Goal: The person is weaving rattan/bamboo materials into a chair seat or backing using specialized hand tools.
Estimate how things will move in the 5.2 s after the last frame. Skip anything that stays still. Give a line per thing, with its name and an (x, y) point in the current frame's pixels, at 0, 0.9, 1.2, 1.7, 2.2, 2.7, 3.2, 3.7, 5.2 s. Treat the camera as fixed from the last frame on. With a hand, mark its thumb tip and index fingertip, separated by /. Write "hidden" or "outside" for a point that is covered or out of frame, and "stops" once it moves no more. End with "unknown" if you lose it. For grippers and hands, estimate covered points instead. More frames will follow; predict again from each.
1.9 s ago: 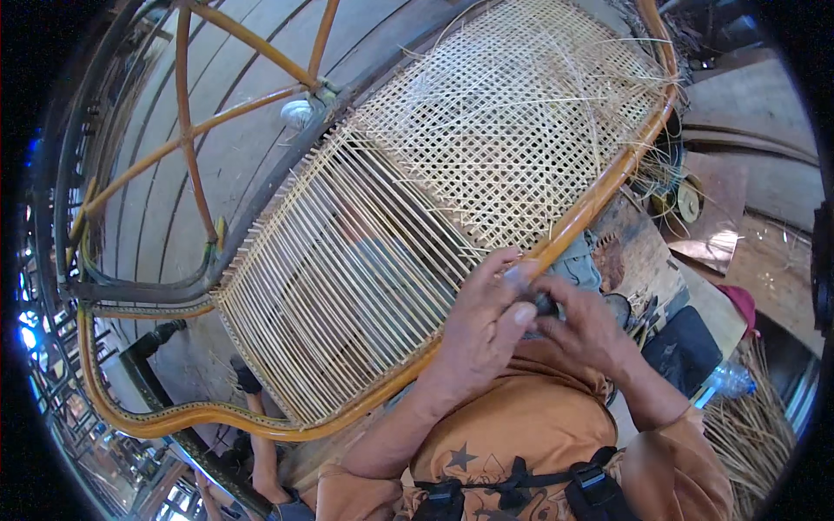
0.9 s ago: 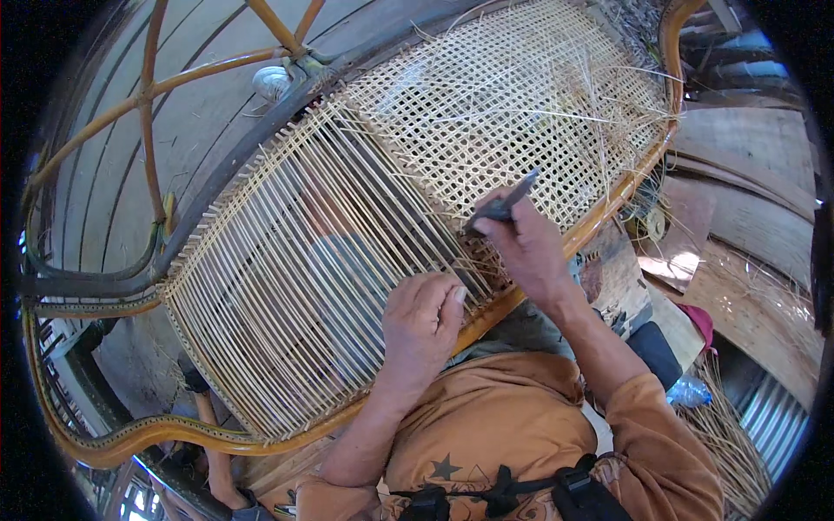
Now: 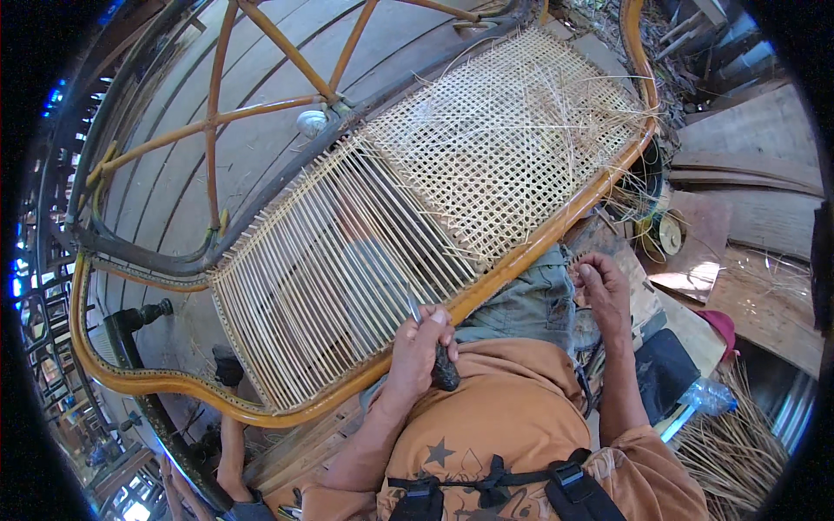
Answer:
knife with black handle: (430, 341) (426, 219) (433, 221) (405, 253) (432, 283) (439, 290) (446, 304) (449, 299) (315, 169)
left hand: (439, 311)/(449, 318) (436, 231)/(425, 237) (447, 228)/(435, 236) (424, 244)/(417, 262) (448, 286)/(445, 293) (460, 291)/(453, 302) (467, 300)/(460, 308) (466, 299)/(460, 308) (311, 129)/(323, 131)
right hand: (579, 271)/(577, 266) (536, 261)/(537, 255) (542, 258)/(542, 254) (587, 244)/(583, 240) (567, 174)/(559, 188) (575, 171)/(575, 187) (563, 110)/(560, 109) (597, 91)/(595, 94) (578, 127)/(577, 128)

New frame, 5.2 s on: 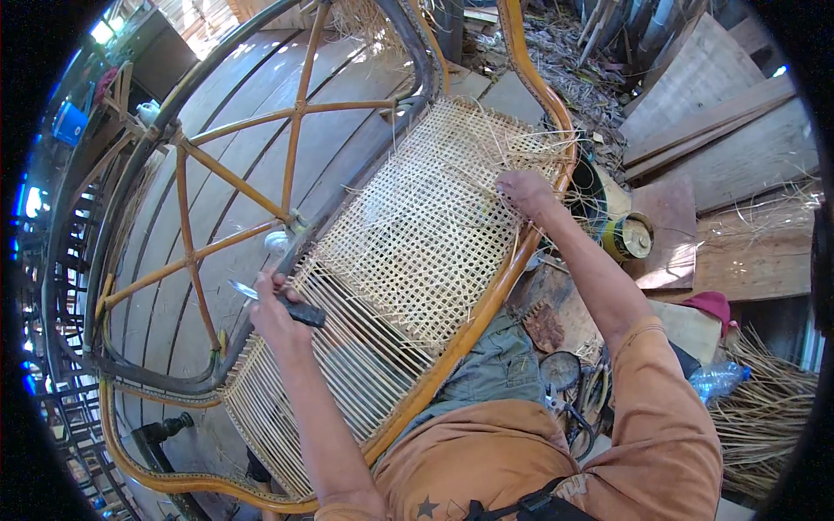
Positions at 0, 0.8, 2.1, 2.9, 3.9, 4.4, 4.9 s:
knife with black handle: (276, 303) (387, 353) (449, 250) (459, 254) (407, 255) (399, 252) (430, 235)
curved rattan strand: (502, 195) (474, 299) (507, 230) (509, 267) stops
left hand: (263, 272)/(274, 270) (390, 323)/(401, 323) (469, 238)/(465, 253) (470, 259)/(469, 269) (416, 235)/(418, 245) (410, 232)/(407, 239) (440, 227)/(433, 223)
right hand: (499, 186)/(500, 185) (476, 299)/(467, 293) (519, 258)/(521, 260) (508, 189)/(512, 191) (536, 188)/(537, 187) (491, 206)/(492, 205) (545, 204)/(546, 207)

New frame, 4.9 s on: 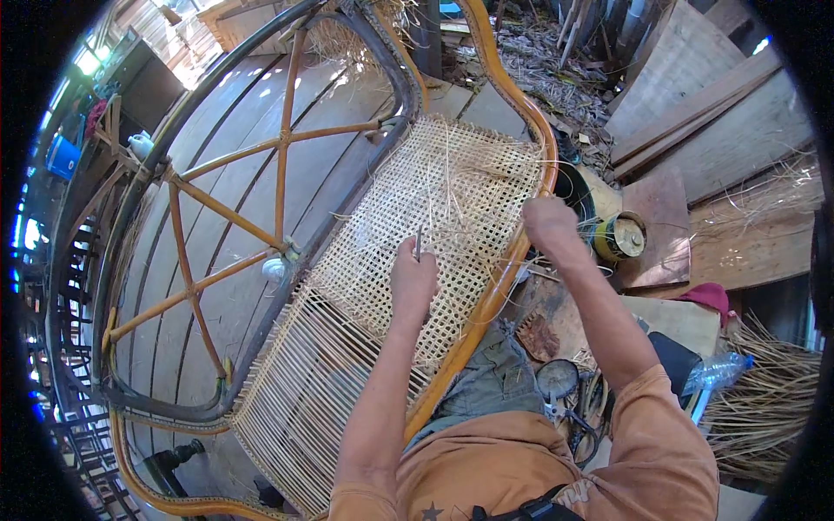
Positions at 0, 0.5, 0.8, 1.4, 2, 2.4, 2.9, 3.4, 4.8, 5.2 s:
knife with black handle: (418, 258) (477, 391) (441, 423) (424, 412) (425, 402) (373, 347) (389, 361) (408, 325) (401, 346) (388, 347)
thin rattan strand: (524, 260) (497, 386) (473, 404) (451, 367) (461, 350) (461, 331) (473, 334) (538, 296) (469, 355) (463, 345)
left hand: (428, 250)/(421, 246) (475, 391)/(474, 379) (457, 421)/(458, 412) (439, 410)/(442, 413) (435, 401)/(434, 405) (385, 346)/(380, 351) (398, 361)/(394, 364) (414, 328)/(402, 330) (416, 348)/(403, 355) (418, 343)/(411, 343)
right hand: (530, 217)/(533, 219) (508, 381)/(507, 372) (487, 402)/(491, 395) (468, 349)/(468, 335) (468, 347)/(462, 347) (464, 323)/(465, 319) (477, 333)/(476, 336) (593, 275)/(588, 270) (475, 359)/(478, 357) (463, 351)/(475, 356)

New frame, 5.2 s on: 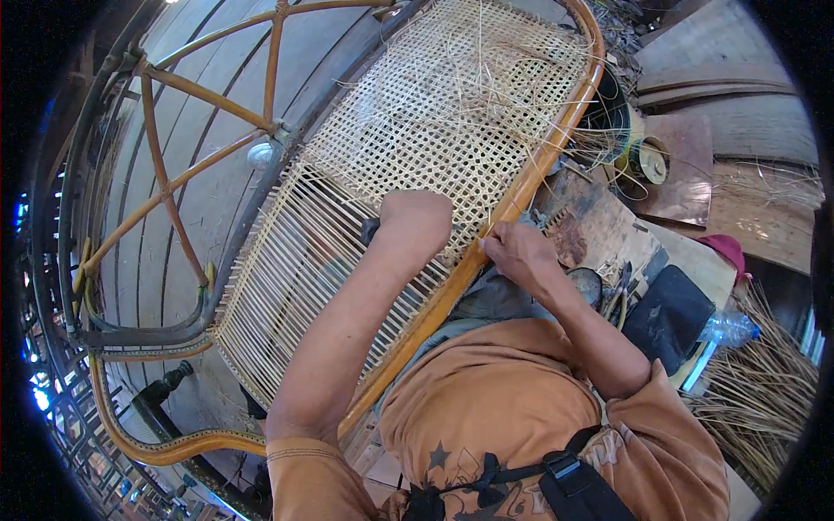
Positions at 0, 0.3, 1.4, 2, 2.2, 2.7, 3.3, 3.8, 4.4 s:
knife with black handle: (397, 231) (420, 214) (397, 222) (402, 199) (409, 193) (397, 193) (367, 196) (358, 219) (355, 242)
thin rattan strand: (486, 234) (485, 229) (477, 226) (477, 223) (481, 220) (480, 222) (490, 223) (494, 230) (499, 216)
left hand: (435, 227)/(425, 227) (449, 222)/(445, 221) (432, 226)/(416, 222) (439, 215)/(437, 213) (447, 213)/(446, 213) (438, 223)/(439, 217) (411, 217)/(408, 209) (415, 218)/(391, 221) (413, 230)/(385, 235)
right hand: (486, 242)/(498, 249) (486, 236)/(496, 243) (472, 231)/(481, 234) (476, 230)/(487, 232) (479, 234)/(488, 233) (479, 228)/(489, 231) (494, 223)/(506, 219) (498, 246)/(506, 243) (509, 222)/(518, 225)

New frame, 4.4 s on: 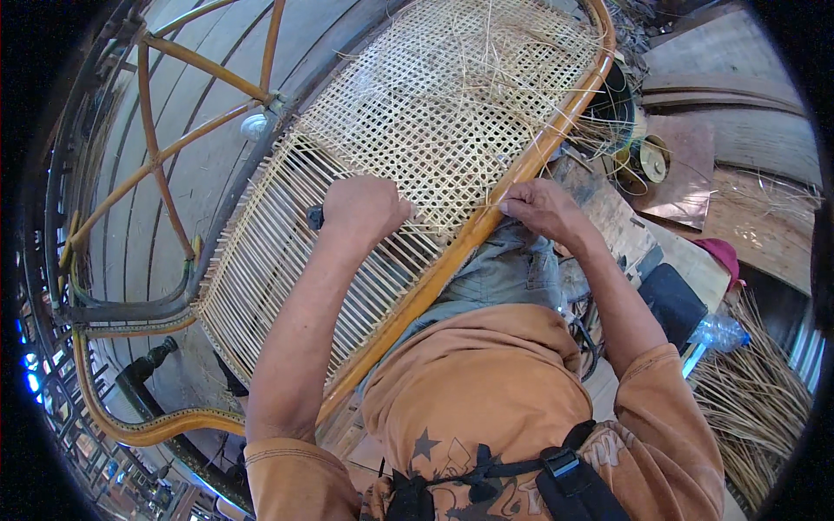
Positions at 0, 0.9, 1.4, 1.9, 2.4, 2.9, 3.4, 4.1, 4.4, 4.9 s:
knife with black handle: (345, 216) (334, 234) (428, 186) (437, 205) (441, 203) (448, 183) (459, 191) (464, 196) (458, 190) (468, 186)
thin rattan strand: (495, 198) (490, 201) (477, 187) (472, 193) (448, 153) (499, 206) (484, 202) (529, 191) stops
left hand: (406, 207)/(376, 211) (383, 211)/(359, 231) (439, 191)/(430, 198) (445, 210)/(438, 216) (449, 212)/(441, 215) (457, 194)/(450, 193) (471, 206)/(469, 208) (481, 214)/(472, 214) (468, 208)/(457, 213) (461, 204)/(448, 213)
right hand: (506, 205)/(515, 209) (502, 216)/(504, 209) (485, 186)/(473, 174) (483, 207)/(480, 199) (448, 137)/(450, 130) (517, 215)/(515, 204) (492, 211)/(493, 206) (535, 203)/(529, 198) (529, 216)/(524, 211) (529, 216)/(522, 212)

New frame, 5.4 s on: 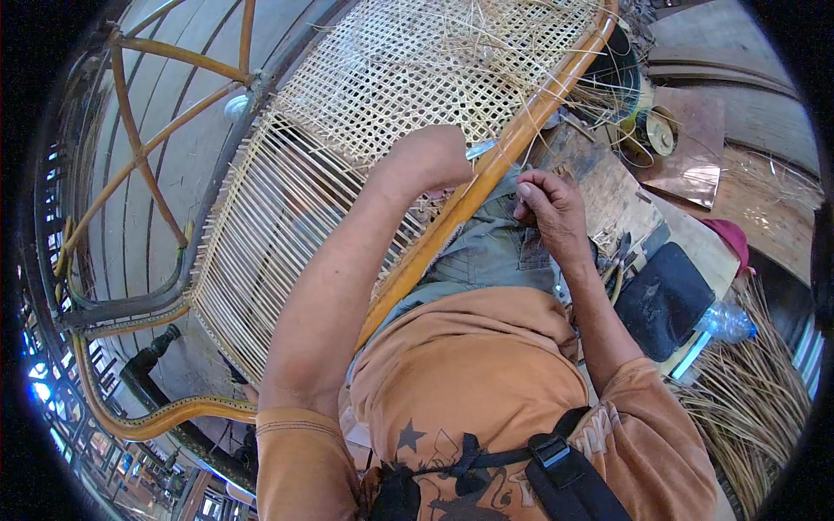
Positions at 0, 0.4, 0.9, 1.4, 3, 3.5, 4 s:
knife with black handle: (469, 155) (424, 138) (409, 165) (413, 165) (411, 164) (413, 171) (401, 172)
thin rattan strand: (526, 162) (521, 156) (466, 170) (466, 171) (460, 175) (471, 158) (463, 152)
left hand: (450, 176)/(440, 181) (431, 170)/(417, 165) (418, 183)/(400, 186) (411, 181)/(400, 186) (408, 183)/(398, 188) (407, 183)/(398, 187) (389, 188)/(381, 188)
right hand: (522, 186)/(516, 182) (531, 169)/(522, 156) (469, 167)/(468, 160) (475, 173)/(474, 166) (481, 183)/(472, 178) (486, 176)/(478, 169) (452, 153)/(447, 144)

